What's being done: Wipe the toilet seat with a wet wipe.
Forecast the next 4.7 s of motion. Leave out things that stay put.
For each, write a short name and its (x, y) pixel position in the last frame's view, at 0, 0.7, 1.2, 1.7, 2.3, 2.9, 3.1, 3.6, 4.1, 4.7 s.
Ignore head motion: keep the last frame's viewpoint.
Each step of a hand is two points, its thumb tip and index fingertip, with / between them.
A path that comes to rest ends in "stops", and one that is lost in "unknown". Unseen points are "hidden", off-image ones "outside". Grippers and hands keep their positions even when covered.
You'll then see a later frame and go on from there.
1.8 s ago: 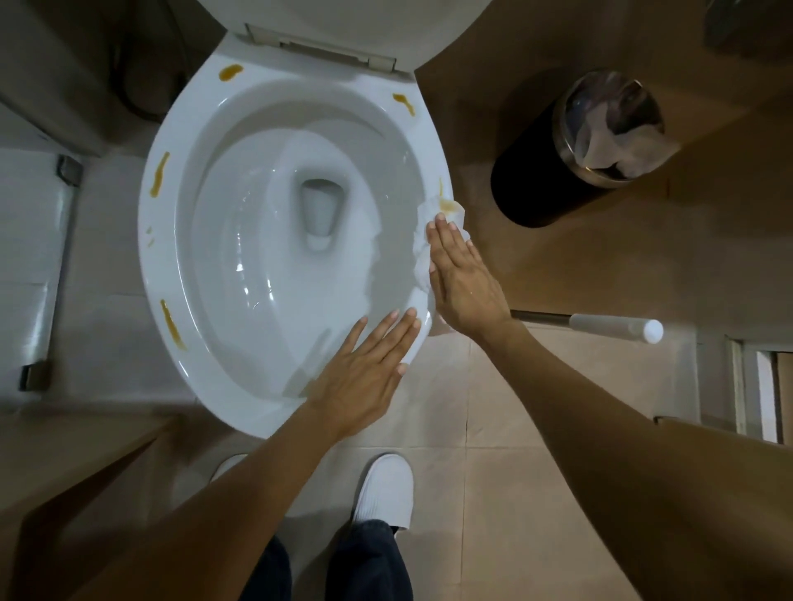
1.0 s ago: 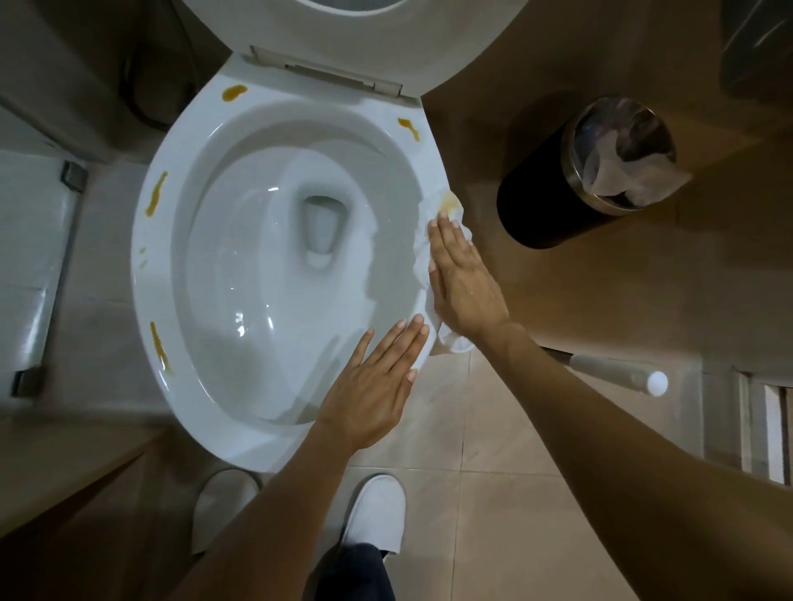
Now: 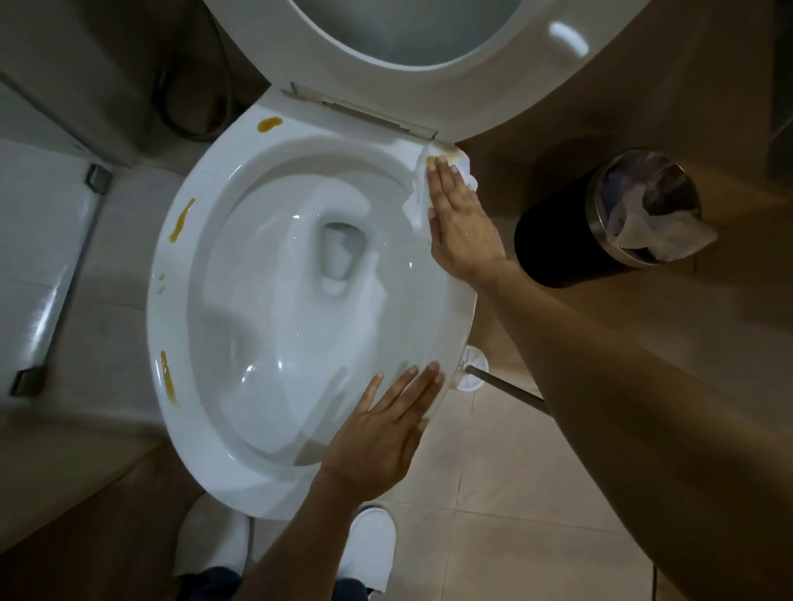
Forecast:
white wet wipe with yellow stains: (440, 180) (433, 173) (435, 179) (376, 155) (411, 168) (442, 198) (439, 186) (439, 197) (446, 224) (446, 250)
right hand: (435, 207)/(437, 165) (436, 203)/(432, 156) (443, 215)/(433, 163) (412, 181)/(363, 123) (435, 197)/(400, 150) (443, 228)/(441, 189) (438, 216)/(440, 175) (438, 243)/(429, 221) (446, 258)/(435, 245) (444, 278)/(417, 259)

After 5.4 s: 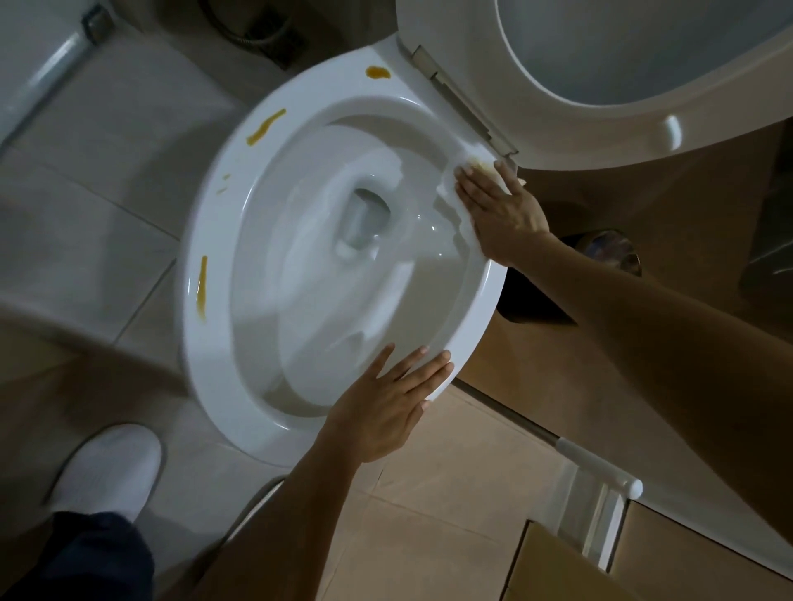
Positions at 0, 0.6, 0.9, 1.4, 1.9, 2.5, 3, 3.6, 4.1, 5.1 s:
white wet wipe with yellow stains: (473, 187) (467, 175) (464, 172) (486, 251) (481, 280) (477, 291) (474, 299) (443, 351) (430, 363) (300, 427)
left hand: (424, 400)/(444, 360) (425, 401)/(446, 359) (425, 400)/(445, 358) (427, 397)/(447, 359) (425, 397)/(446, 361) (427, 398)/(447, 361) (387, 422)/(399, 378) (299, 405)/(317, 351) (301, 405)/(318, 350) (215, 418)/(233, 357)
right hand: (472, 223)/(457, 177) (468, 210)/(450, 162) (468, 207)/(450, 156) (478, 276)/(465, 256) (477, 311)/(457, 291) (476, 314)/(456, 290) (468, 330)/(448, 305) (435, 392)/(416, 362) (423, 397)/(410, 356) (274, 457)/(285, 401)

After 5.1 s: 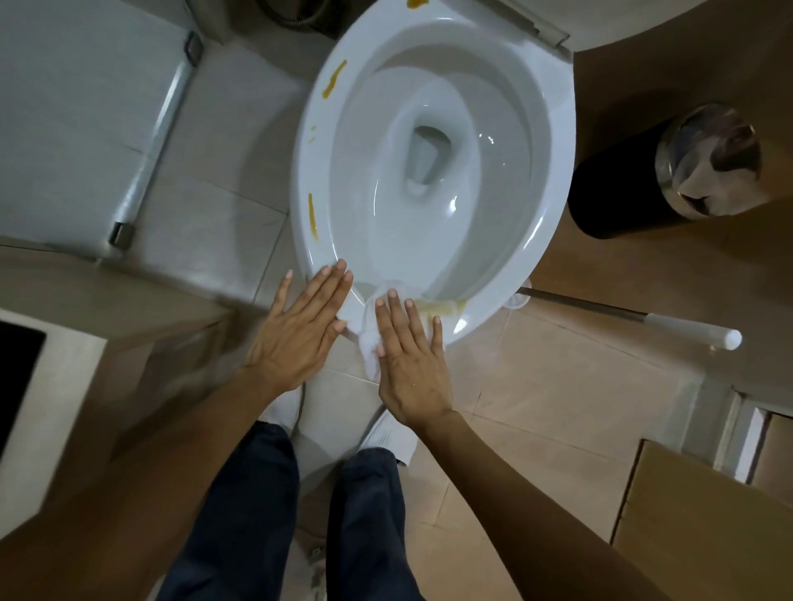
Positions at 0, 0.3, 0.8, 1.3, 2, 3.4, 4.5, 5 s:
white wet wipe with yellow stains: (401, 320) (365, 315) (387, 316) (351, 295) (315, 283) (330, 228) (338, 128) (336, 151)
left hand: (339, 314)/(343, 269) (332, 303)/(335, 261) (382, 323)/(386, 283) (362, 318)/(347, 273) (333, 276)/(340, 238) (350, 271)/(325, 231) (339, 159)/(321, 111) (342, 185)/(331, 136)
right hand: (385, 344)/(386, 300) (364, 322)/(374, 276) (476, 256)/(500, 229) (503, 239)/(541, 219) (504, 243)/(547, 218) stops

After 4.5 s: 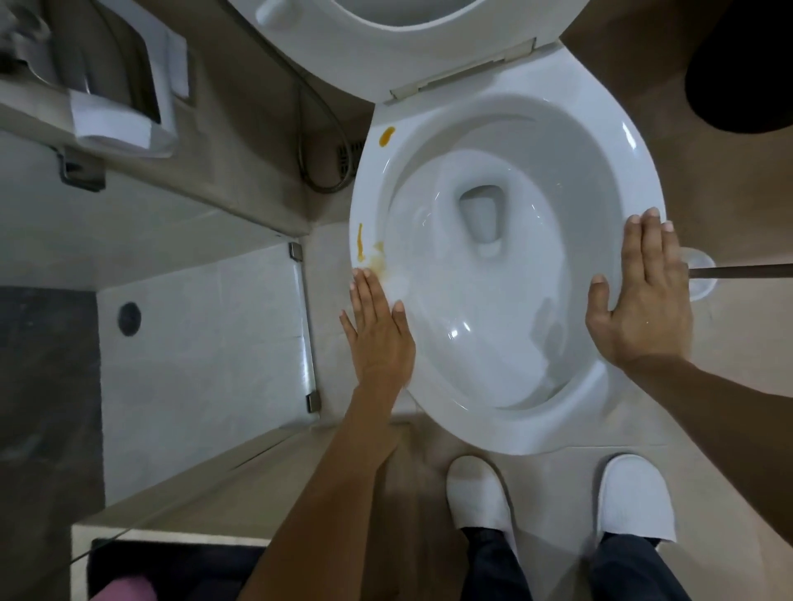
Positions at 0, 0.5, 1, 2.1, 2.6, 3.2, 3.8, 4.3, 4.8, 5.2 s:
white wet wipe with yellow stains: (380, 278) (386, 300) (373, 228) (375, 212) (380, 212) (387, 164) (403, 150) (391, 140) (415, 124) (406, 143)
left hand: (394, 301)/(363, 274) (405, 324)/(377, 290) (375, 250)/(354, 218) (377, 228)/(350, 200) (376, 226)/(376, 188) (380, 142)/(353, 119) (403, 147)/(378, 117) (389, 171)/(394, 116) (395, 157)/(445, 103) (388, 170)/(421, 130)

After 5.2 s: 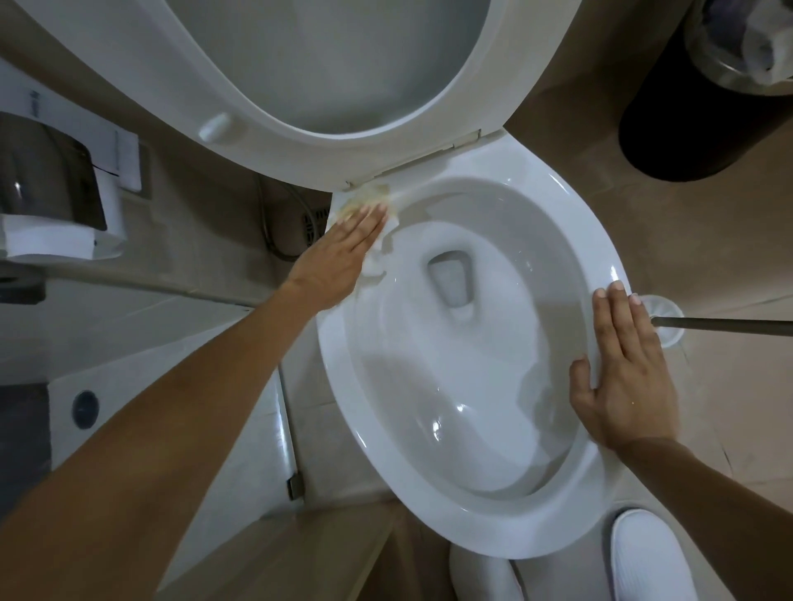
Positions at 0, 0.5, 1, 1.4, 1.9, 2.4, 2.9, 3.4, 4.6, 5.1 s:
white wet wipe with yellow stains: (367, 226) (361, 248) (363, 255) (358, 279) (353, 345) (356, 357) (362, 390) (368, 409) (513, 523) (405, 463)
left hand: (351, 253)/(381, 213) (359, 274)/(384, 245) (359, 280)/(385, 249) (354, 301)/(377, 268) (352, 371)/(345, 355) (353, 381)/(355, 363) (375, 420)/(374, 394) (381, 433)/(379, 411) (536, 537)/(520, 489) (413, 492)/(407, 438)

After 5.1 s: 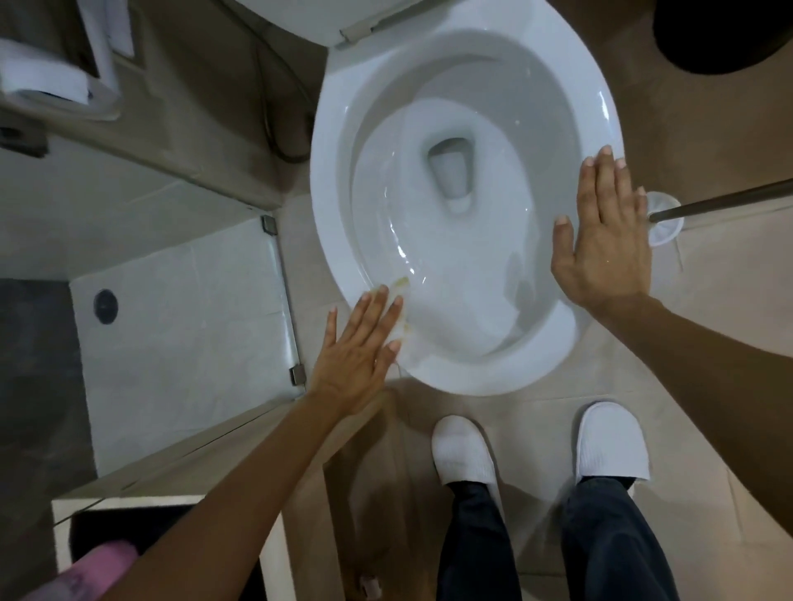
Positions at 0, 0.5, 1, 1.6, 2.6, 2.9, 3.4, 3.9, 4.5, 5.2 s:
white wet wipe with yellow stains: (389, 317) (351, 244) (348, 256) (342, 230) (332, 139) (324, 151) (333, 227) (324, 297) (241, 466) (176, 586)
left hand: (394, 340)/(393, 298) (359, 263)/(337, 221) (350, 279)/(337, 239) (347, 257)/(331, 214) (344, 163)/(327, 121) (346, 190)/(321, 145) (343, 255)/(326, 221) (326, 320)/(309, 288) (234, 490)/(210, 463) outside/(134, 592)
right hand: (565, 216)/(597, 159) (540, 279)/(576, 229) (402, 355)/(384, 314) (399, 357)/(377, 318) (401, 358)/(380, 319) (400, 359)/(379, 319) (401, 360)/(379, 321) (399, 358)/(376, 322) (396, 360)/(374, 322) (394, 362)/(377, 321)

